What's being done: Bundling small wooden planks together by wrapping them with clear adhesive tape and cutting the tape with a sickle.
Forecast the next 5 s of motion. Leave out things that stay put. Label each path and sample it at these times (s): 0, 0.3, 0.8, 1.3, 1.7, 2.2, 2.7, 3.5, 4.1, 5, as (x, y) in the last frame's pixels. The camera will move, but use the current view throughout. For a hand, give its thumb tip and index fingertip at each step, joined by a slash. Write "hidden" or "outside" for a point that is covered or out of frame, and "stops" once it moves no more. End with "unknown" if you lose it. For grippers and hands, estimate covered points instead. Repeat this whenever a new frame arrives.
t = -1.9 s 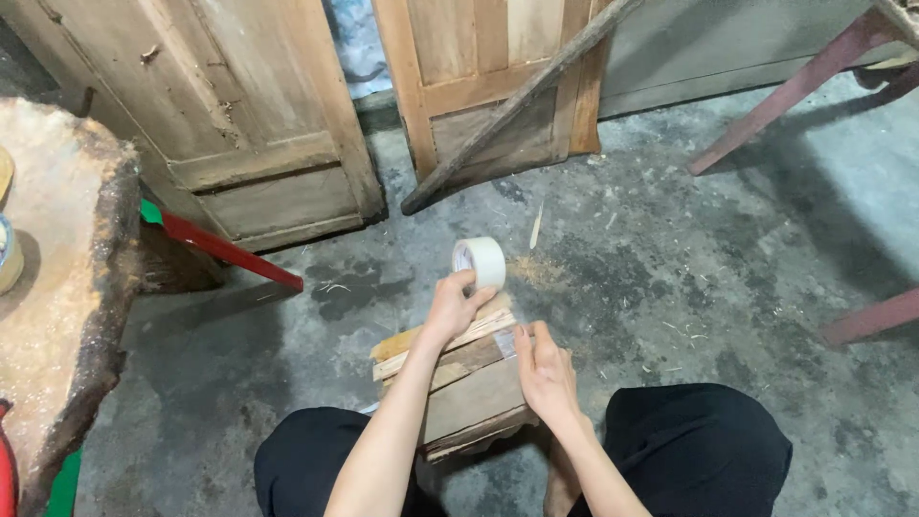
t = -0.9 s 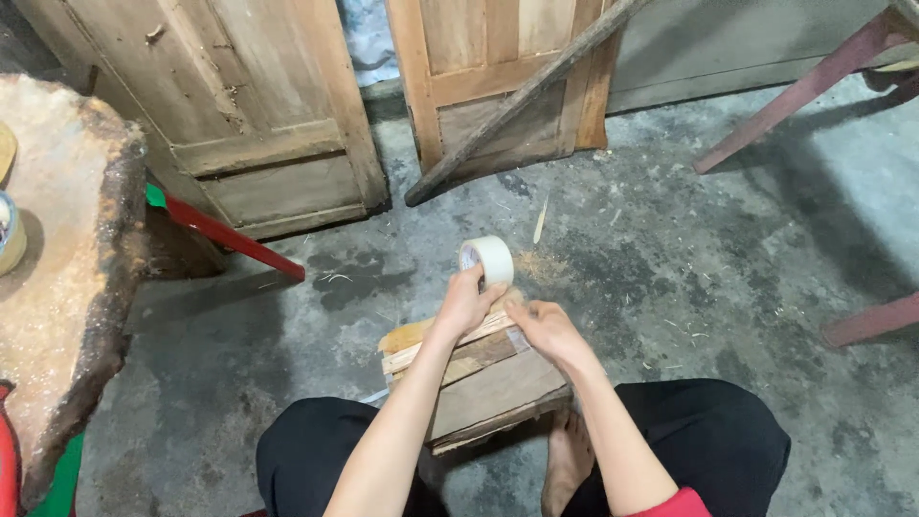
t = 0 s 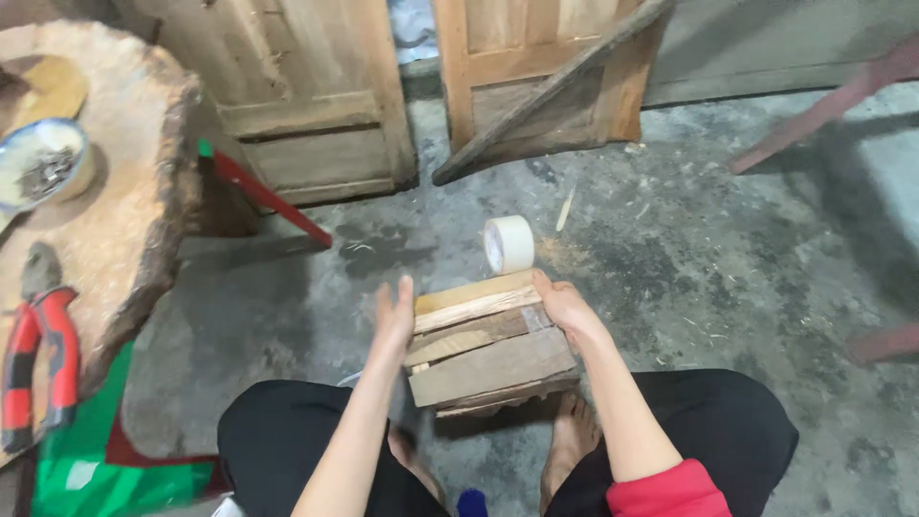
roll of clear adhesive tape: (508, 244) (506, 247) (508, 247) (517, 225) (523, 233) (520, 234) (524, 236) (517, 240) (516, 233) (520, 233)
bundle of small wooden planks: (487, 343) (485, 345) (485, 344) (475, 321) (479, 323) (480, 322) (481, 317) (473, 322) (468, 314) (475, 314)
left hand: (405, 280)/(388, 287) (413, 288)/(407, 293) (427, 282)/(415, 309) (423, 281)/(418, 278) (431, 286)/(421, 280) (427, 287)/(415, 283) (405, 281)/(413, 278) (402, 269)/(421, 292) (395, 262)/(415, 270) (388, 264)/(389, 273)
right hand: (531, 276)/(533, 300) (522, 276)/(523, 298) (534, 264)/(522, 301) (532, 269)/(521, 282) (540, 276)/(531, 286) (525, 249)/(533, 274) (539, 260)/(538, 271) (527, 260)/(520, 267) (565, 258)/(517, 274) (547, 272)/(533, 288)

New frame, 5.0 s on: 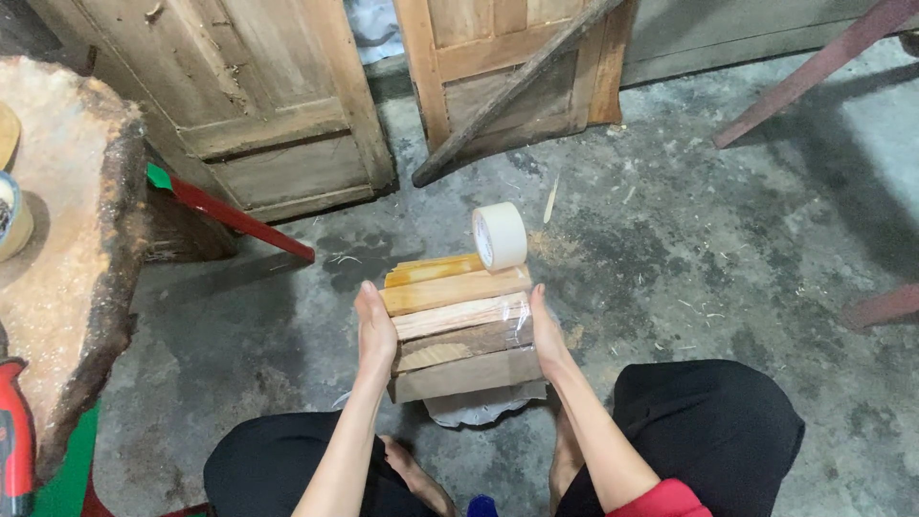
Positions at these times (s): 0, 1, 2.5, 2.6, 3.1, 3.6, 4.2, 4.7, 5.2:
roll of clear adhesive tape: (500, 237) (500, 228) (502, 230) (501, 229) (494, 229) (508, 245) (502, 248) (503, 252) (506, 255)
left hand: (364, 284)/(368, 290) (382, 288)/(407, 315) (374, 296)/(388, 283) (380, 291)/(395, 290) (384, 283)/(395, 296) (391, 294)/(397, 303) (394, 306)/(393, 303) (392, 310)/(368, 300) (515, 314)/(491, 278)
right hand: (531, 277)/(519, 292) (538, 281)/(535, 278) (556, 274)/(528, 260) (555, 271)/(526, 256) (559, 269)/(527, 255) (529, 268)/(531, 258) (532, 272)/(534, 264) (517, 294)/(520, 259) (515, 295)/(519, 266)

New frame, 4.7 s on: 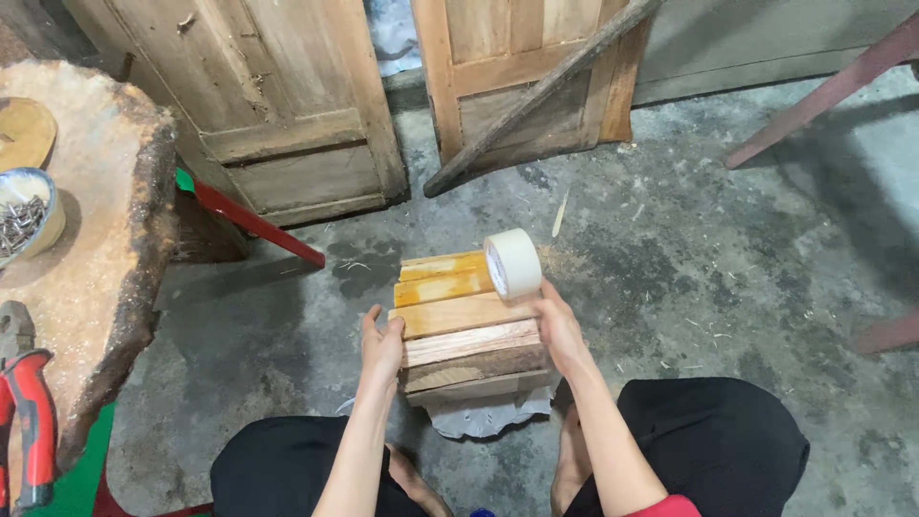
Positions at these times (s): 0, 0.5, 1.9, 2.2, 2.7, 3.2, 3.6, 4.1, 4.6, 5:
roll of clear adhesive tape: (513, 264) (516, 268) (513, 254) (500, 234) (510, 228) (505, 234) (502, 238) (495, 261) (494, 273) (491, 271)
bundle of small wooden planks: (471, 329) (466, 331) (466, 330) (466, 331) (469, 326) (473, 331) (474, 337) (468, 348) (458, 325) (457, 326)
left hand: (402, 318)/(377, 307) (523, 326)/(501, 290) (540, 274)/(527, 271) (519, 266)/(509, 258) (529, 261)/(514, 260) (522, 269)/(500, 270) (492, 251)/(475, 230) (417, 299)/(404, 302) (399, 298)/(402, 309) (409, 294)/(415, 304)
right hand: (526, 307)/(529, 272) (524, 307)/(529, 279) (522, 307)/(527, 286) (524, 310)/(528, 288) (527, 306)/(530, 287) (513, 302)/(524, 285) (502, 297)/(513, 294) (497, 321)/(512, 296) (489, 329)/(504, 294) (504, 308)/(501, 298)

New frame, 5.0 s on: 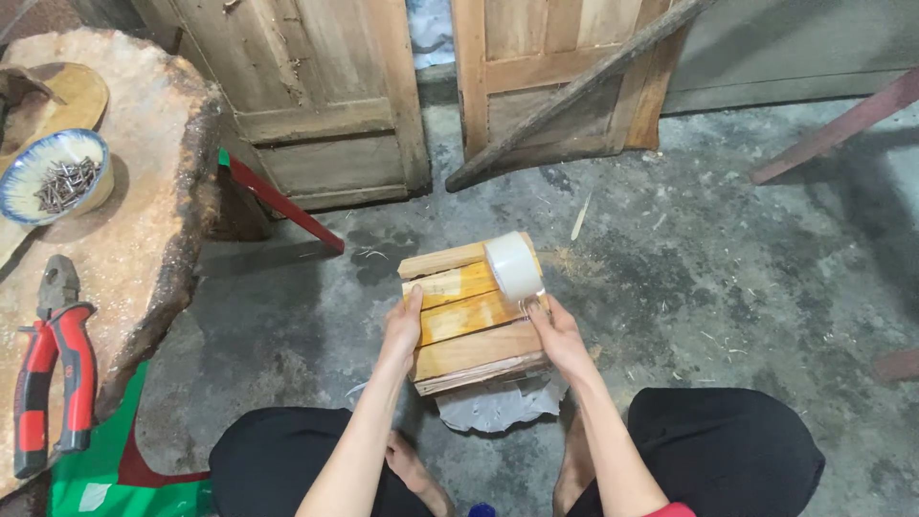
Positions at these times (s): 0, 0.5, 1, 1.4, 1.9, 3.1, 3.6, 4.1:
roll of clear adhesive tape: (513, 267) (513, 266) (513, 261) (530, 268) (524, 258) (521, 256) (524, 267) (509, 236)
left hand: (430, 283)/(434, 295) (424, 289)/(395, 289) (545, 292)/(527, 279) (549, 305)/(544, 296) (541, 289)/(537, 280) (529, 290)/(530, 274) (531, 272)/(532, 264) (517, 247)/(515, 238)
right hand: (524, 304)/(520, 294) (525, 306)/(527, 297) (565, 299)/(545, 300) (564, 296)/(549, 294) (531, 303)/(529, 296) (517, 291)/(524, 278) (527, 301)/(525, 290) (512, 298)/(527, 286)

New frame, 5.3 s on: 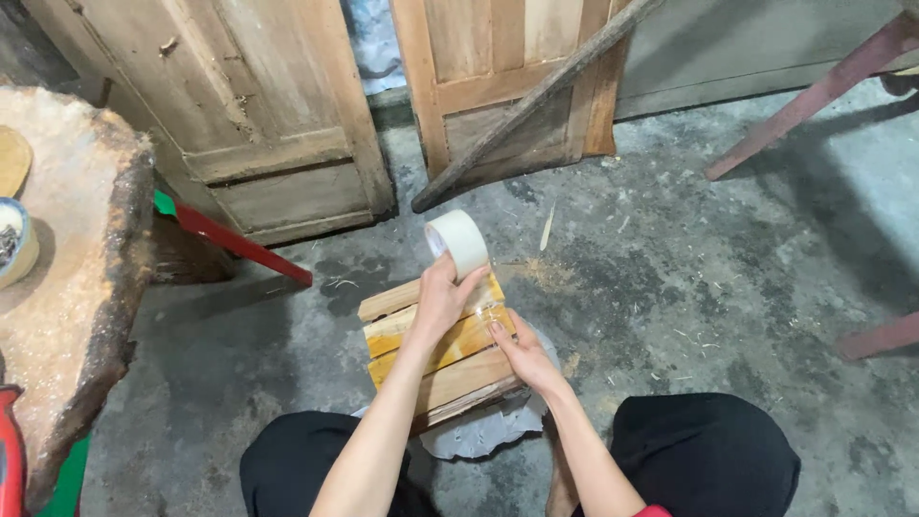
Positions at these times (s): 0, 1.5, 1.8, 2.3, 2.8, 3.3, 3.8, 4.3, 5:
roll of clear adhesive tape: (457, 244) (451, 248) (460, 247) (471, 253) (458, 250) (448, 248) (448, 247) (466, 260) (477, 278)
bundle of small wooden planks: (438, 350) (443, 351) (441, 354) (449, 355) (446, 356) (443, 352) (442, 352) (452, 359) (454, 365)
left hand: (491, 271)/(484, 261) (401, 323)/(389, 328) (404, 324)/(393, 327) (410, 330)/(398, 333) (404, 333)/(392, 333) (402, 330)/(389, 332) (398, 332)/(394, 343) (409, 345)/(415, 357) (365, 301)/(393, 316)
right hand: (487, 319)/(502, 310) (503, 275)/(508, 272) (493, 271)/(498, 285) (507, 263)/(504, 290) (504, 286)/(502, 310) (520, 303)/(504, 330) (516, 309)/(499, 331) (536, 326)/(517, 344) (519, 288)/(505, 282)

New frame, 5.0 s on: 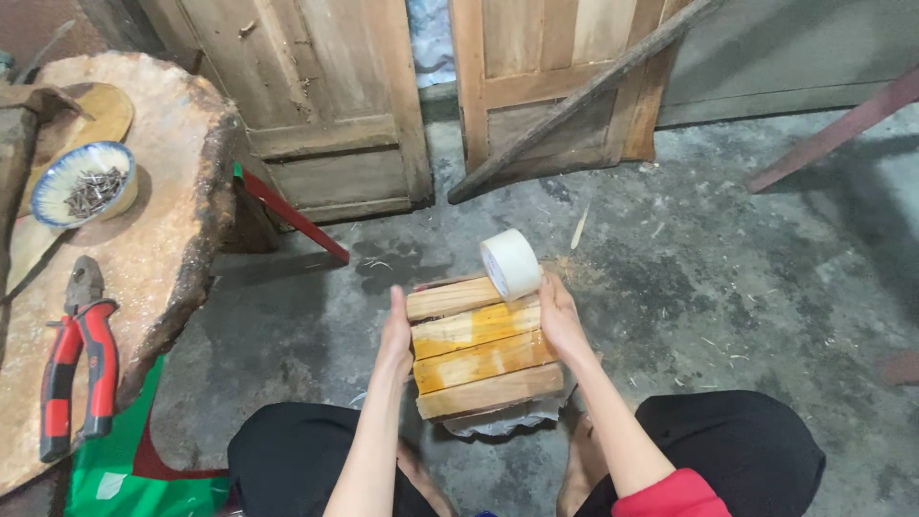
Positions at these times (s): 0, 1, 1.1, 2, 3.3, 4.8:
roll of clear adhesive tape: (511, 264) (511, 271) (512, 272) (522, 289) (530, 269) (519, 249)
left hand: (406, 274)/(428, 294) (427, 292)/(420, 297) (416, 292)/(386, 290) (507, 325)/(498, 293) (523, 303)/(518, 302) (527, 275)/(514, 277)
right hand: (551, 278)/(537, 272) (548, 283)/(539, 285) (548, 283)/(540, 287) (534, 326)/(528, 297) (514, 324)/(520, 304) (528, 319)/(528, 313)

